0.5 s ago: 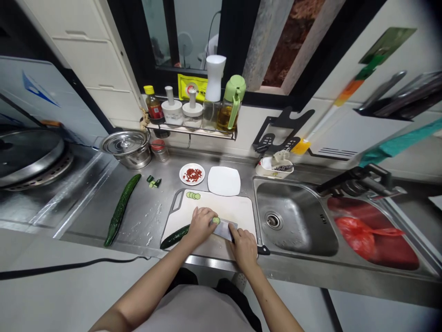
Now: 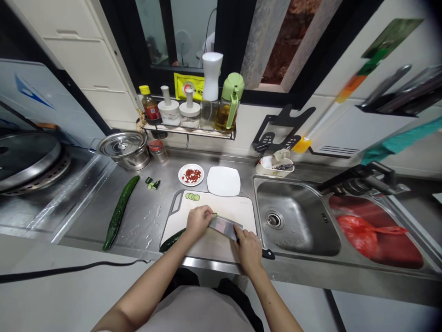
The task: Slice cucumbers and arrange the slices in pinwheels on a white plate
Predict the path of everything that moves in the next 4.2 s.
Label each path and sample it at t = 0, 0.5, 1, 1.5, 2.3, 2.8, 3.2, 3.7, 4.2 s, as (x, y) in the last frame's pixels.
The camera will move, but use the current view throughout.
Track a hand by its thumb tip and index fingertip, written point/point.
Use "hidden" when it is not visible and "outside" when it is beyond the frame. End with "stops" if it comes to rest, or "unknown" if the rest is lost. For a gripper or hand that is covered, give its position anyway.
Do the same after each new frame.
kitchen knife with black handle: (232, 231) (232, 228) (232, 228) (231, 221) (214, 222) (213, 225) (211, 225) stops
partly cut cucumber: (180, 237) (180, 237) (180, 237) (180, 237) (193, 231) (190, 229) (191, 231) (190, 229) (187, 229)
thin cucumber slice: (213, 216) (199, 198) stops
left hand: (212, 214)/(211, 215) (199, 197)/(197, 198) (198, 196)/(198, 198) (188, 199)/(187, 197) (201, 224)/(203, 218) (201, 224)/(200, 217) (200, 228)/(203, 220) stops
right hand: (236, 239)/(235, 225) (238, 238)/(238, 225) (238, 237)/(237, 225) (236, 229)/(235, 226) (217, 231)/(217, 233) (217, 232)/(217, 234) (215, 233)/(215, 234) stops

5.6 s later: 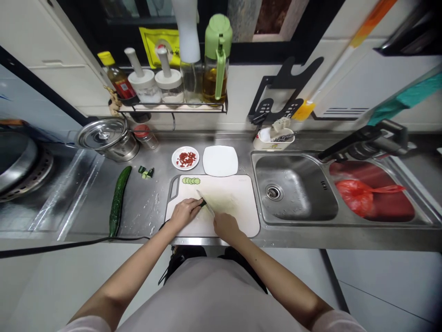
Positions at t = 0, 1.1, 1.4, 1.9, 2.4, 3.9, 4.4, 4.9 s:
kitchen knife with black handle: (210, 209) (219, 205) (222, 206) (225, 209) (231, 209) (221, 200) (215, 204) (210, 206)
thin cucumber slice: hidden (210, 194) (211, 197) (211, 201) (201, 183) stops
left hand: (199, 207)/(203, 200) (199, 207)/(201, 199) (189, 198)/(192, 193) (209, 200)/(211, 199) (198, 182)/(199, 181) (195, 203)/(196, 200) (199, 204)/(201, 202) (201, 206)/(203, 204)
right hand: (216, 218)/(215, 218) (228, 212)/(224, 207) (231, 212)/(227, 203) (233, 213)/(227, 203) (240, 217)/(237, 205) (223, 207)/(222, 210) (218, 210)/(218, 211) (215, 214)/(215, 213)

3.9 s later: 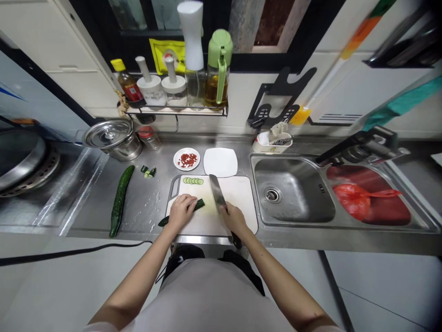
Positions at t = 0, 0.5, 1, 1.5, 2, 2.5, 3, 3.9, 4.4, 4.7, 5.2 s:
kitchen knife with black handle: (220, 199) (215, 203) (210, 205) (209, 207) (209, 207) (210, 210) (209, 209) (207, 208) (209, 209) (215, 207) (219, 206)
right hand: (222, 206)/(222, 209) (218, 209)/(217, 210) (214, 212)/(214, 212) (213, 213)/(213, 213) (213, 216)/(213, 215) (215, 219)/(214, 218) (215, 219)/(214, 218) (213, 217)/(211, 216) (214, 216)/(214, 216) (220, 215)/(221, 211) (229, 215)/(226, 207)

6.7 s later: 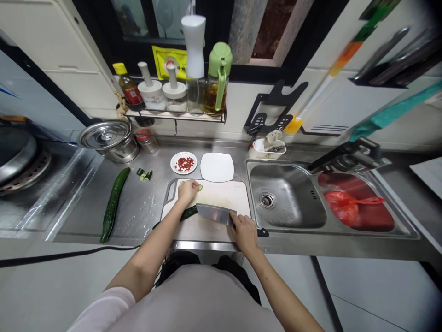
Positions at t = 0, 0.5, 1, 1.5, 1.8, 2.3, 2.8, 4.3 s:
kitchen knife with black handle: (223, 216) (224, 215) (224, 216) (222, 211) (215, 206) (213, 210) (210, 213) (211, 215)
left hand: (198, 186)/(198, 186) (197, 185)/(199, 184) (196, 182)/(196, 181) (190, 204)/(192, 201) (193, 209)/(195, 206) (196, 210)/(199, 207) stops
right hand: (233, 223)/(230, 212) (233, 223)/(231, 212) (234, 222)/(231, 213) (228, 215)/(225, 210) (218, 213)/(217, 215) (217, 218)/(216, 217) (216, 222)/(214, 219) (216, 224)/(215, 222)

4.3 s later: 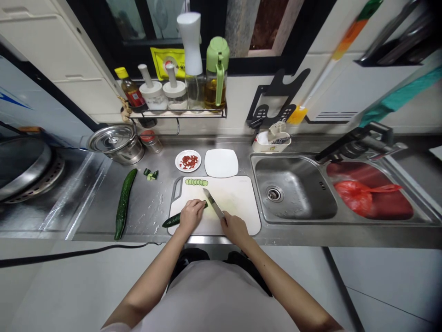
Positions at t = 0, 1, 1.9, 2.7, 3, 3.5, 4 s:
right hand: (224, 218)/(222, 217) (218, 217)/(217, 215) (218, 219)/(217, 217) (218, 219)/(217, 217) (217, 219)/(216, 217) (216, 217)/(214, 214) (230, 211)/(225, 207)

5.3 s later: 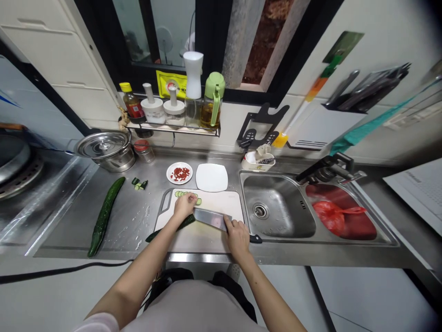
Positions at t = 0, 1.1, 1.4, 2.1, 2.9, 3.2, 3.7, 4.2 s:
kitchen knife with black handle: (219, 221) (224, 219) (221, 214) (220, 215) (221, 214) (222, 209) stops
partly cut cucumber: (171, 229) (172, 228) (172, 227) (147, 204) stops
left hand: (196, 199)/(196, 200) (187, 216)/(185, 205) (175, 232)/(177, 221) (154, 203)/(149, 199) (165, 201)/(159, 193) (192, 199)/(193, 194) (194, 196)/(195, 195) (192, 195)/(196, 193)
right hand: (228, 228)/(225, 216) (232, 227)/(230, 216) (226, 219)/(226, 215) stops

